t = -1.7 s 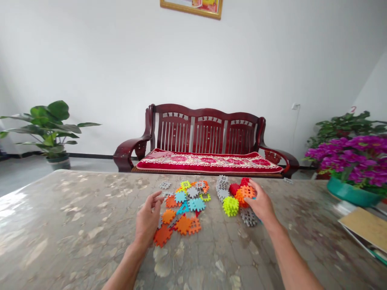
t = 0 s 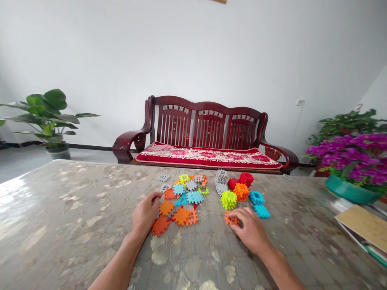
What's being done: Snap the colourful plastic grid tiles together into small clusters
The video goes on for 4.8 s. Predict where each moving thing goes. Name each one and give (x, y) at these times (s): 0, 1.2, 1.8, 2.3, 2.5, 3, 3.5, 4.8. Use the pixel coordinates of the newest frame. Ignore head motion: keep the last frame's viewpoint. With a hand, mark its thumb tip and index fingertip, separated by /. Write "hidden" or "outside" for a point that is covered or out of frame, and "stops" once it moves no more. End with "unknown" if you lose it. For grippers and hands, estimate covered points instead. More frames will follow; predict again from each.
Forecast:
lime green square frame tile: (184, 179) (184, 179) (184, 179) (184, 179) (184, 179) (184, 179) (185, 177) (194, 193)
left hand: (157, 199)/(161, 196) (155, 201)/(161, 196) (172, 211)/(163, 191) (183, 224)/(174, 198) (186, 218)/(179, 195) (176, 185)/(180, 179) (182, 178)/(182, 175) (196, 199)/(190, 200)
right hand: (234, 224)/(229, 219) (197, 200)/(192, 195) (201, 196)/(198, 190) (205, 194)/(200, 192) (207, 193)/(202, 191) (209, 190)/(204, 188) (209, 190)/(203, 189) (199, 196)/(199, 189)

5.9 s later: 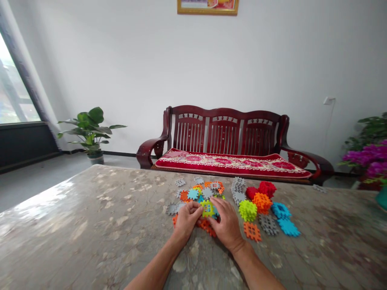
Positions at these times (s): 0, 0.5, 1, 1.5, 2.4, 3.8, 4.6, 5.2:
lime green square frame tile: (207, 209) (215, 204) (252, 204) (248, 206) (248, 206) (248, 206) hidden hidden
lime green square frame tile: (220, 198) (220, 198) (220, 198) (220, 198) (217, 199) (216, 211) (249, 201) (249, 205)
left hand: (205, 207)/(201, 210) (185, 197)/(188, 197) (174, 199)/(177, 194) (177, 200)/(180, 196) (181, 203)/(184, 198) stops
right hand: (211, 214)/(210, 198) (218, 210)/(219, 195) (255, 209)/(260, 198) (249, 210)/(249, 203) (226, 204)/(219, 202) (218, 217)/(217, 205) (250, 205)/(253, 194) (250, 204)/(248, 196)

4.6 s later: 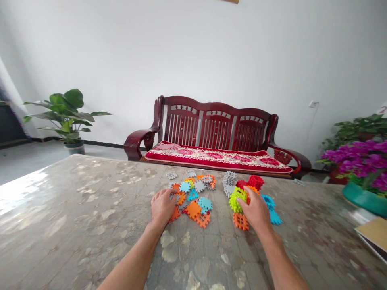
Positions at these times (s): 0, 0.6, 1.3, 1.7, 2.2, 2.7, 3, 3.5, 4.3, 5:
orange solid tile: (176, 188) (176, 188) (176, 188) (176, 188) (176, 187) (168, 186) (165, 186) (169, 185) stops
left hand: (173, 197)/(176, 193) (173, 196)/(176, 193) (173, 197)/(177, 193) (176, 196)/(177, 190) (185, 201)/(189, 193) (179, 197)/(179, 191) (177, 196)/(173, 189) (176, 196)/(176, 190) stops
right hand: (240, 197)/(244, 187) (240, 197)/(239, 189) (208, 213)/(204, 202) (207, 214)/(202, 206) (209, 215)/(202, 206) (209, 216)/(203, 207) (210, 215)/(203, 207) (210, 215)/(203, 209) (211, 212)/(204, 209) (209, 210)/(201, 207)

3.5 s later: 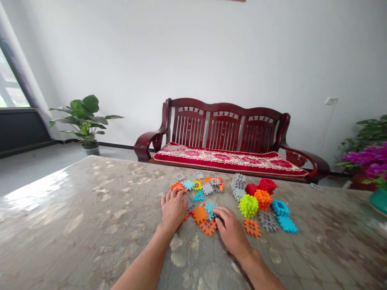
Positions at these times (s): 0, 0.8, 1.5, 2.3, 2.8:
right hand: (219, 219)/(212, 212) (220, 215)/(213, 212) (218, 214)/(210, 210) (199, 192)/(195, 187) (199, 188)/(197, 188)

